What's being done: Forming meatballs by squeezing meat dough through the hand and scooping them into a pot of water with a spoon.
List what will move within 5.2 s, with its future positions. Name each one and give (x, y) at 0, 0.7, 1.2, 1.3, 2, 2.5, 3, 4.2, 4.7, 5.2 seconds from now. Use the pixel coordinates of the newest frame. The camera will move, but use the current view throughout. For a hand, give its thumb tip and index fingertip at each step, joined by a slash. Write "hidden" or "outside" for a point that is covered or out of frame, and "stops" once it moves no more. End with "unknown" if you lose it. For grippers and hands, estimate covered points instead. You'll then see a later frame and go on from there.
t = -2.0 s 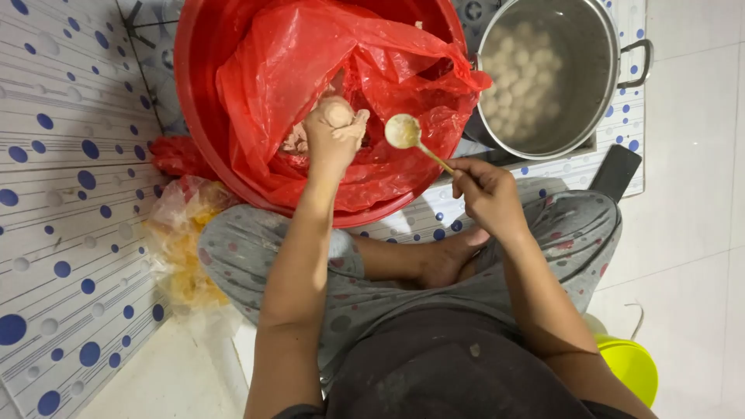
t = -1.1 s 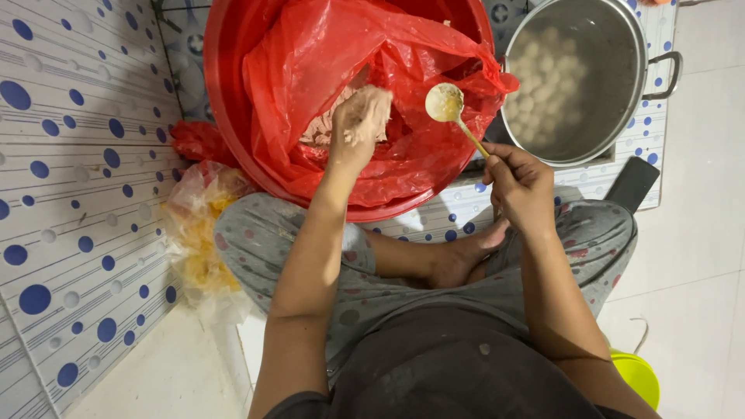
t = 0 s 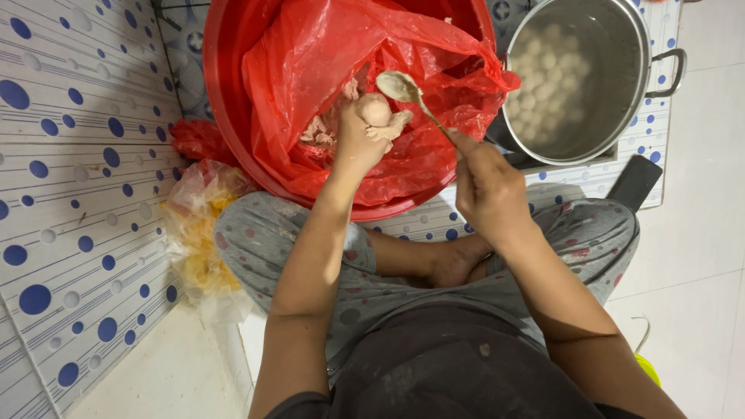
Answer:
metal spoon: (418, 101) (549, 94) (556, 80) (453, 116) (380, 146) (453, 90) (485, 82) (493, 79) (413, 112) (511, 116)
pink meatball: (374, 111) (536, 74) hidden hidden hidden hidden hidden hidden hidden hidden
pink meatball: hidden hidden hidden hidden hidden hidden hidden hidden (375, 117) (497, 103)
left hand: (392, 130)/(383, 123) (384, 108)/(377, 110) (384, 101)/(377, 102) (395, 107)/(385, 89) (334, 77)/(359, 84) (374, 89)/(368, 101) (374, 100)/(395, 103) (390, 127)/(386, 122) (391, 130)/(387, 125) (362, 142)/(362, 137)
right hand: (462, 154)/(448, 137) (568, 143)/(563, 129) (558, 139)/(546, 137) (491, 163)/(484, 171) (434, 184)/(420, 172) (485, 139)/(477, 121) (511, 133)/(506, 117) (514, 142)/(511, 121) (458, 162)/(443, 147) (545, 164)/(537, 152)

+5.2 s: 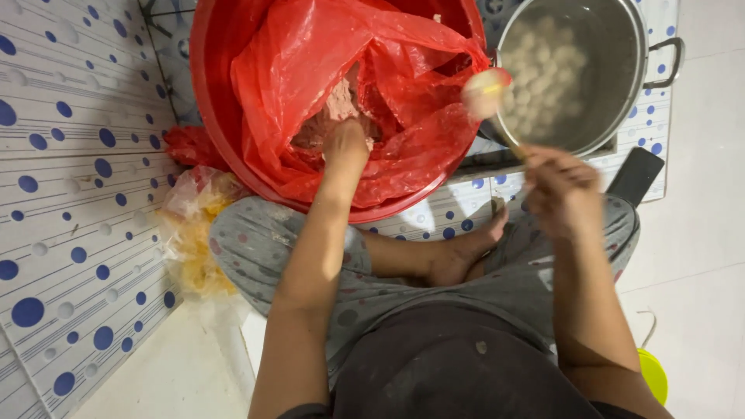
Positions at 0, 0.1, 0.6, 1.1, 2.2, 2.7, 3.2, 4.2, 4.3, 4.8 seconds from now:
metal spoon: (497, 114) (545, 101) (570, 87) (586, 104) (464, 115) (466, 118) (466, 118) (467, 112) (468, 109) (391, 89)
pink meatball: (482, 101) (526, 85) hidden hidden hidden hidden hidden hidden hidden hidden
pink meatball: hidden hidden hidden hidden hidden (337, 105) (357, 98) hidden hidden (369, 105)
left hand: (354, 142)/(355, 138) (350, 140)/(358, 143) (347, 107)/(348, 71) (338, 140)/(329, 121) (335, 108)/(340, 84) (371, 103)/(358, 90) (379, 98)/(373, 92) (371, 93)/(351, 115) (379, 90)/(377, 111) (399, 124)/(384, 111)
right hand: (532, 162)/(524, 150) (568, 141)/(561, 133) (585, 132)/(581, 112) (602, 148)/(599, 132) (498, 160)/(493, 143) (496, 162)/(492, 145) (499, 162)/(494, 147) (500, 160)/(496, 143) (502, 157)/(498, 140) (457, 145)/(433, 127)

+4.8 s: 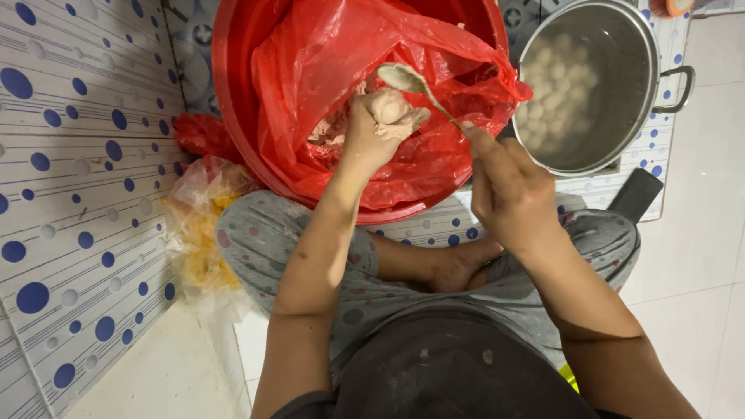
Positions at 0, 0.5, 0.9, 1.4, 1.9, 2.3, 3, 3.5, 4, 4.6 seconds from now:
metal spoon: (426, 93) (442, 135) (566, 106) (457, 115) (439, 130) (421, 129) (403, 150) (410, 140) (411, 130) (405, 127)
pink meatball: (389, 107) (424, 124) (551, 96) hidden hidden hidden hidden hidden hidden hidden
left hand: (418, 128)/(404, 114) (406, 130)/(402, 124) (399, 118)/(395, 120) (413, 95)/(394, 93) (407, 99)/(386, 91) (397, 84)/(395, 97) (363, 82)/(366, 98) (363, 78)/(382, 87) (366, 84)/(382, 103) (363, 85)/(378, 93)
right hand: (487, 155)/(466, 135) (490, 166)/(477, 156) (579, 138)/(576, 128) (487, 168)/(475, 144) (473, 176)/(463, 160) (470, 175)/(454, 162) (425, 190)/(416, 173) (459, 187)/(442, 167) (455, 159)/(435, 145) (451, 163)/(430, 147)

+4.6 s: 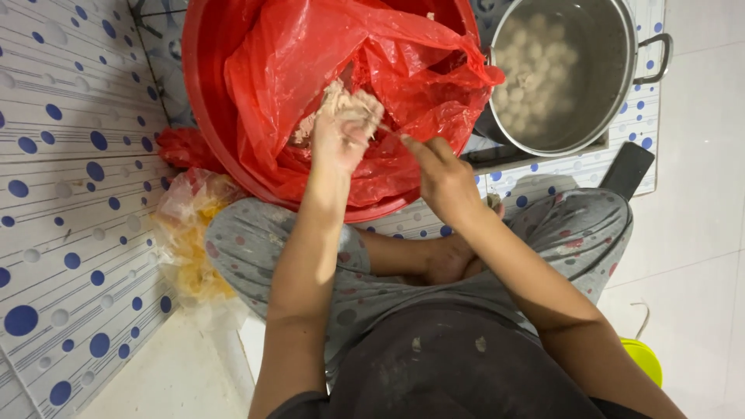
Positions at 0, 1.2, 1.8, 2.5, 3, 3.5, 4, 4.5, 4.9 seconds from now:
metal spoon: (381, 126) (463, 95) (462, 93) (386, 104) (460, 112) (546, 78) (530, 89) (555, 70) (561, 82)
pink meatball: hidden (354, 109) (351, 113) (358, 115) (443, 96) (532, 76) hidden hidden hidden
left hand: (338, 87)/(354, 94) (400, 114)/(375, 123) (383, 106)/(361, 125) (391, 116)/(378, 122) (358, 115)/(342, 109) (362, 139)/(352, 119) (368, 136)/(351, 93) (354, 102)/(344, 86) (369, 103)/(354, 81)
right hand: (430, 157)/(407, 143) (489, 142)/(483, 124) (491, 142)/(485, 123) (443, 153)/(424, 135) (501, 155)/(493, 137) (565, 116)/(559, 99) (553, 117)/(544, 104) (577, 106)/(571, 90) (587, 127)/(582, 111)

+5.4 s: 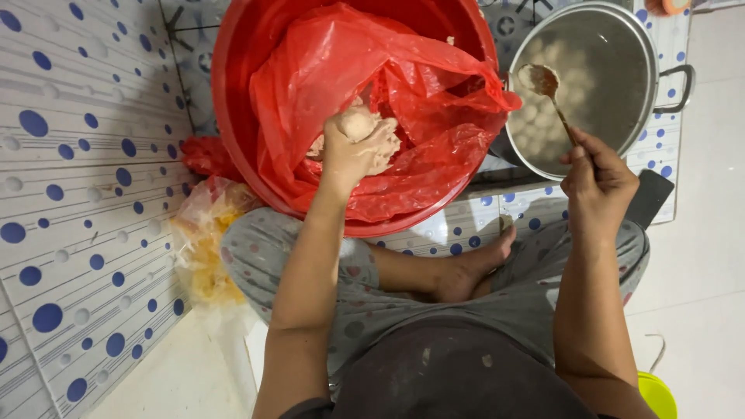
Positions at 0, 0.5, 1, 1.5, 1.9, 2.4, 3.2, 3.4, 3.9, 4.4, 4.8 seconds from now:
metal spoon: (552, 98) (548, 97) (547, 97) (534, 101) (418, 110) (415, 139) (584, 87) (591, 97) (549, 126) (478, 138) (477, 134)
pink meatball: (356, 123) (364, 121) (367, 117) (376, 119) (382, 120) (398, 129) hidden hidden hidden hidden hidden
left hand: (391, 126)/(381, 125) (394, 128)/(386, 120) (402, 127)/(389, 101) (394, 117)/(394, 134) (412, 121)/(395, 117) (395, 133)/(393, 128) (379, 150)/(379, 147) (380, 150)/(373, 133) (356, 109)/(352, 87) (360, 109)/(363, 106) (390, 132)/(380, 125)
right hand: (579, 148)/(575, 130) (575, 147)/(573, 130) (575, 148)/(570, 130) (563, 154)/(558, 134) (470, 164)/(452, 147) (455, 170)/(444, 160) (590, 132)/(589, 115) (600, 144)/(600, 131) (570, 177)/(569, 160) (509, 183)/(504, 165) (509, 182)/(503, 163)

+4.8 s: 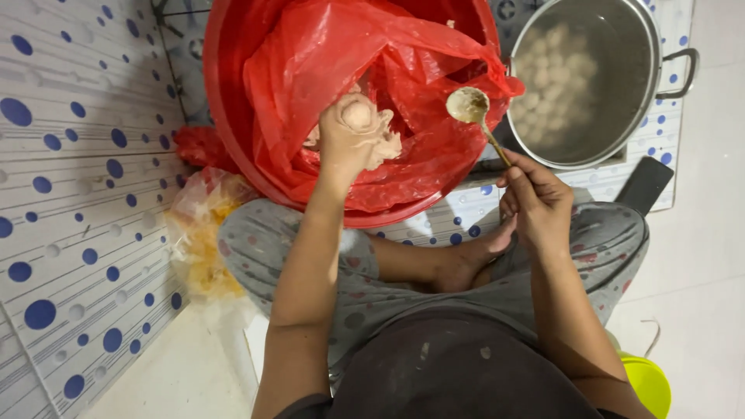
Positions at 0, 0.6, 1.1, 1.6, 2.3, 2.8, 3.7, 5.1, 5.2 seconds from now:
metal spoon: (481, 122) (483, 120) (470, 113) (398, 114) (568, 99) (634, 63) (561, 86) stops
pink meatball: (356, 114) (361, 117) (363, 112) (372, 110) (556, 85) hidden hidden hidden hidden
pink meatball: hidden hidden hidden hidden hidden hidden (348, 107) (370, 120) (373, 113)
left hand: (391, 121)/(382, 113) (390, 114)/(377, 113) (402, 117)/(385, 97) (394, 113)/(384, 109) (360, 154)/(345, 133) (371, 141)/(370, 135) (382, 114)/(368, 95) (397, 124)/(390, 124) (396, 113)/(387, 110)
right hand: (514, 171)/(508, 152) (514, 169)/(509, 149) (510, 168)/(498, 145) (439, 164)/(423, 146) (584, 138)/(579, 126) (627, 124)/(633, 105) (575, 145)/(576, 125) stops

